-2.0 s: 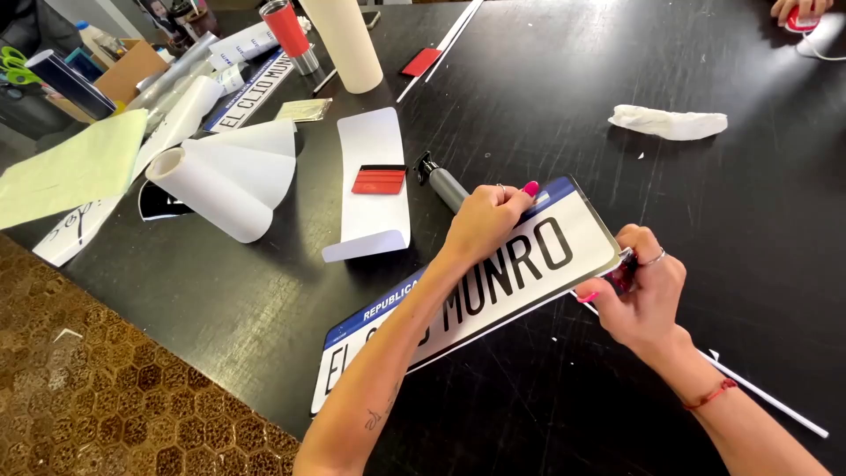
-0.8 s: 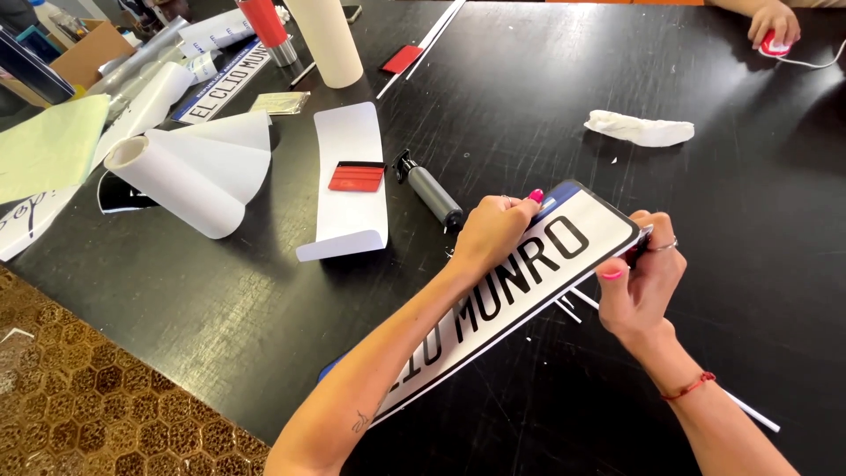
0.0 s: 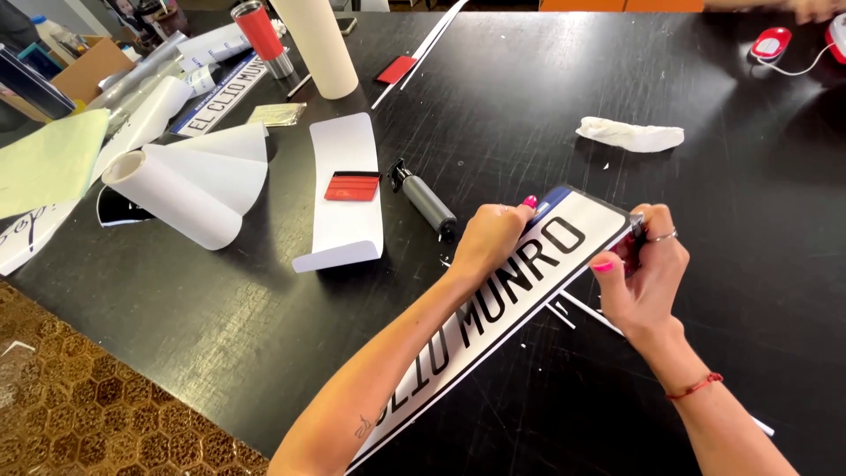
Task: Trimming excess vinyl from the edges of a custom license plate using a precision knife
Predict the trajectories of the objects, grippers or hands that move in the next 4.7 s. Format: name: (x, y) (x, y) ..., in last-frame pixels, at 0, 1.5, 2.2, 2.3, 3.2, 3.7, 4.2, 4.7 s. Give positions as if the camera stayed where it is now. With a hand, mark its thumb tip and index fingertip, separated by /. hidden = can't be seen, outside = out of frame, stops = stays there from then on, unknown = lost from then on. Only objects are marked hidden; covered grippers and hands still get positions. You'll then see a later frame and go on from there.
EL CLIO MUNRO license plate: (469, 324) (483, 323) (536, 315) (530, 314) (535, 346) (503, 366) (490, 370) (487, 373)
red precision knife: (632, 241) (684, 237) (662, 236) (654, 235) (657, 201) (574, 231) (569, 197) (568, 166)
left hand: (534, 216)/(533, 238) (530, 202)/(532, 228) (500, 151)/(505, 169) (494, 150)/(503, 171) (516, 279)/(507, 237) (484, 300)/(483, 264) (479, 310)/(483, 276) (475, 312)/(480, 279)
right hand: (595, 254)/(622, 243) (639, 211)/(621, 188) (611, 197)/(603, 200) (607, 200)/(603, 208) (591, 219)/(647, 159) (524, 260)/(567, 179) (525, 206)/(547, 184) (530, 161)/(550, 157)

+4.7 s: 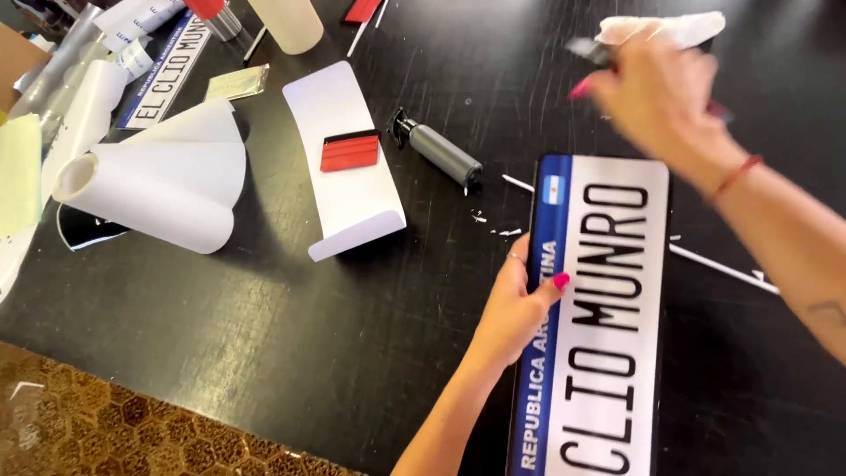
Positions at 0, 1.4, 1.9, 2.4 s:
EL CLIO MUNRO license plate: (592, 341) outside outside outside
red precision knife: (641, 77) hidden hidden outside
left hand: (565, 274)/(555, 234) (602, 305)/(586, 254) (610, 304)/(601, 255) (599, 283)/(585, 225)

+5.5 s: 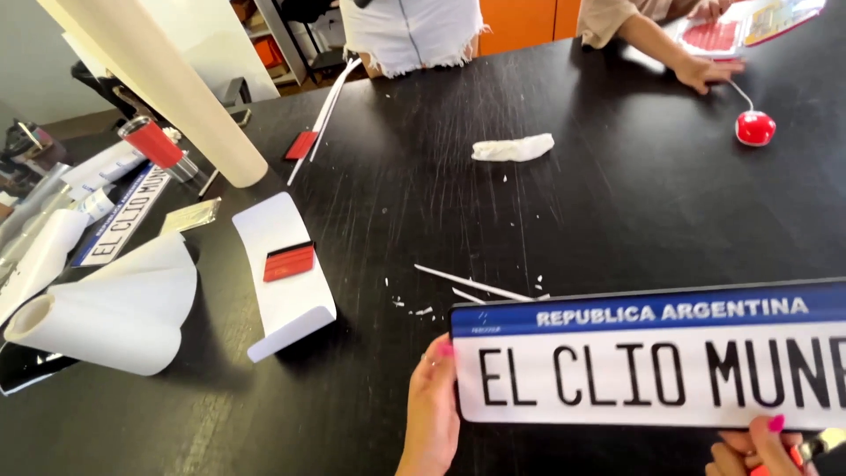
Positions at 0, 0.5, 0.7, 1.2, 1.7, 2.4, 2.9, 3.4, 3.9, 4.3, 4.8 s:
EL CLIO MUNRO license plate: (687, 364) (684, 334) (683, 339) (669, 339) (646, 338) (634, 330) (640, 322) (543, 343) (519, 361) (513, 357) (510, 358)
red precision knife: (800, 455) (757, 392) (736, 361) (669, 262) (553, 267) (634, 206) (624, 226) (603, 207) (546, 194) (528, 189) (527, 210)
left hand: (453, 346)/(470, 335) (539, 323)/(545, 297) (555, 339)/(566, 308) (546, 330)/(557, 301) (529, 312)/(538, 275) (478, 274)/(496, 263) (415, 256)/(476, 241) (502, 300)/(495, 261) (490, 317)/(487, 284) (484, 311)/(482, 283) (482, 315)/(482, 289)

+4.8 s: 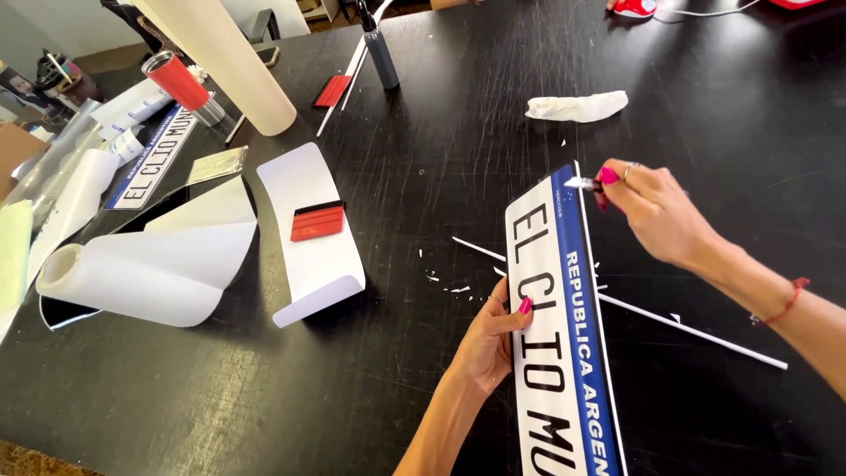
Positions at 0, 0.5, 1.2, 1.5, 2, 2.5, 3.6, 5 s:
EL CLIO MUNRO license plate: (564, 360) (563, 360) (559, 361) (556, 359) (550, 363) (553, 370) (469, 318) (456, 329)
red precision knife: (603, 188) (597, 176) (592, 232) (597, 278) (630, 420) (578, 212) hidden (631, 263)
left hand: (537, 309)/(535, 275) (536, 310)/(531, 275) (531, 312)/(529, 278) (530, 312)/(526, 279) (518, 315)/(515, 277) (525, 321)/(527, 283) (445, 288)/(448, 263) (426, 284)/(433, 256)
right hand: (611, 177)/(610, 209) (603, 159)/(607, 200) (600, 215)/(609, 252) (600, 256)/(610, 299) (642, 401)/(623, 427) (587, 191)/(594, 234) (635, 281)/(609, 222) (638, 289)/(631, 233)

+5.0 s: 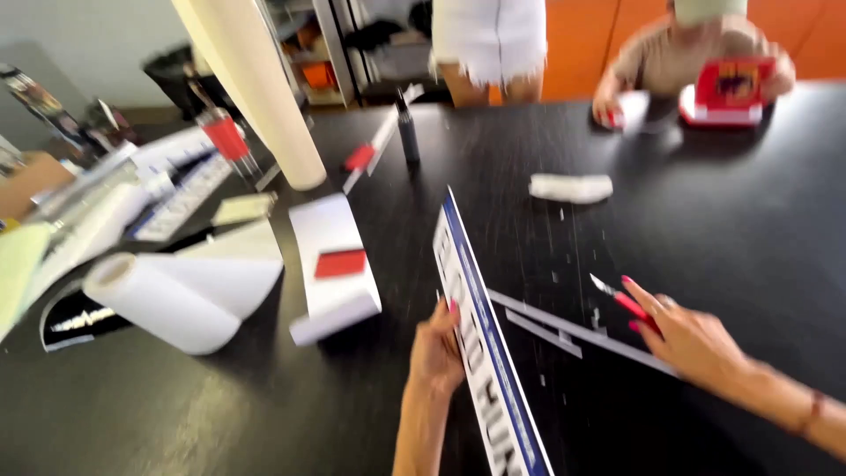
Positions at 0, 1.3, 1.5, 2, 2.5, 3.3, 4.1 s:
EL CLIO MUNRO license plate: (482, 350) (429, 336) (426, 326) (449, 350) (455, 285) (438, 358) (453, 395)
red precision knife: (629, 304) (504, 322) (598, 236) (514, 278) (572, 273) (577, 323) (623, 305)
long white vinyl strip: (582, 333) (463, 289) (473, 277) stops
short white vinyl strip: (542, 333) (487, 333) (504, 338) stops
left hand: (459, 307)/(463, 286) (413, 298)/(416, 272) (412, 298)/(414, 272) (421, 308)/(419, 284) (434, 251)/(423, 225) (432, 341)/(416, 329) (467, 374)/(495, 343)
right hand: (636, 327)/(628, 278) (503, 328)/(495, 343) (595, 244)/(588, 250) (515, 285)/(507, 304) (579, 295)/(564, 300) (583, 332)/(603, 345) (617, 326)/(579, 301)

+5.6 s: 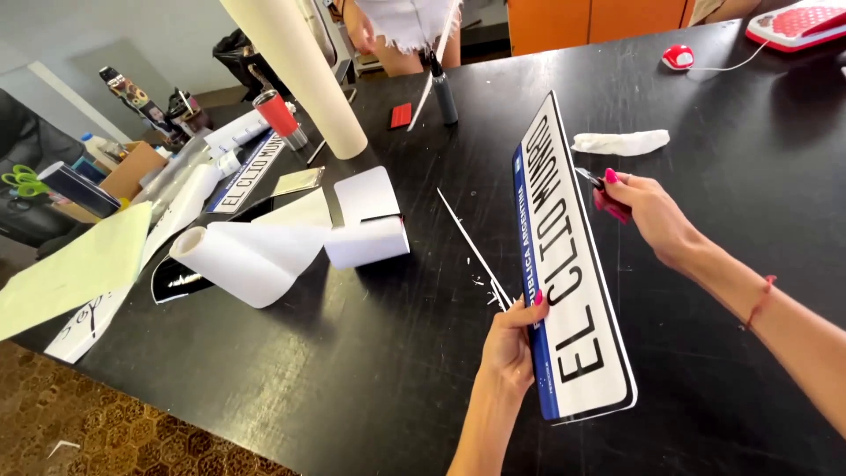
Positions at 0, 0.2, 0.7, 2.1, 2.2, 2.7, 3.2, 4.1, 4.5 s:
EL CLIO MUNRO license plate: (562, 251) (559, 253) (543, 253) (520, 250) (520, 251) (519, 247) (525, 242) (572, 215) (574, 220)
red precision knife: (605, 192) (598, 205) (587, 232) (587, 306) (588, 310) (595, 316) (665, 362) (674, 351) (673, 344)
left hand: (554, 304)/(559, 280) (548, 303)/(556, 280) (540, 285)/(543, 277) (517, 286)/(527, 272) (519, 285)/(530, 272) (519, 284)/(524, 270) (524, 274)/(530, 260) (553, 257)/(552, 238) (555, 260)/(555, 243)
right hand: (606, 172)/(600, 208) (594, 182)/(596, 221) (580, 209)/(581, 244) (588, 282)/(608, 325) (589, 286)/(609, 331) (598, 293)/(614, 341) (672, 348)/(646, 376) (641, 389)/(676, 357) (642, 362)/(685, 353)

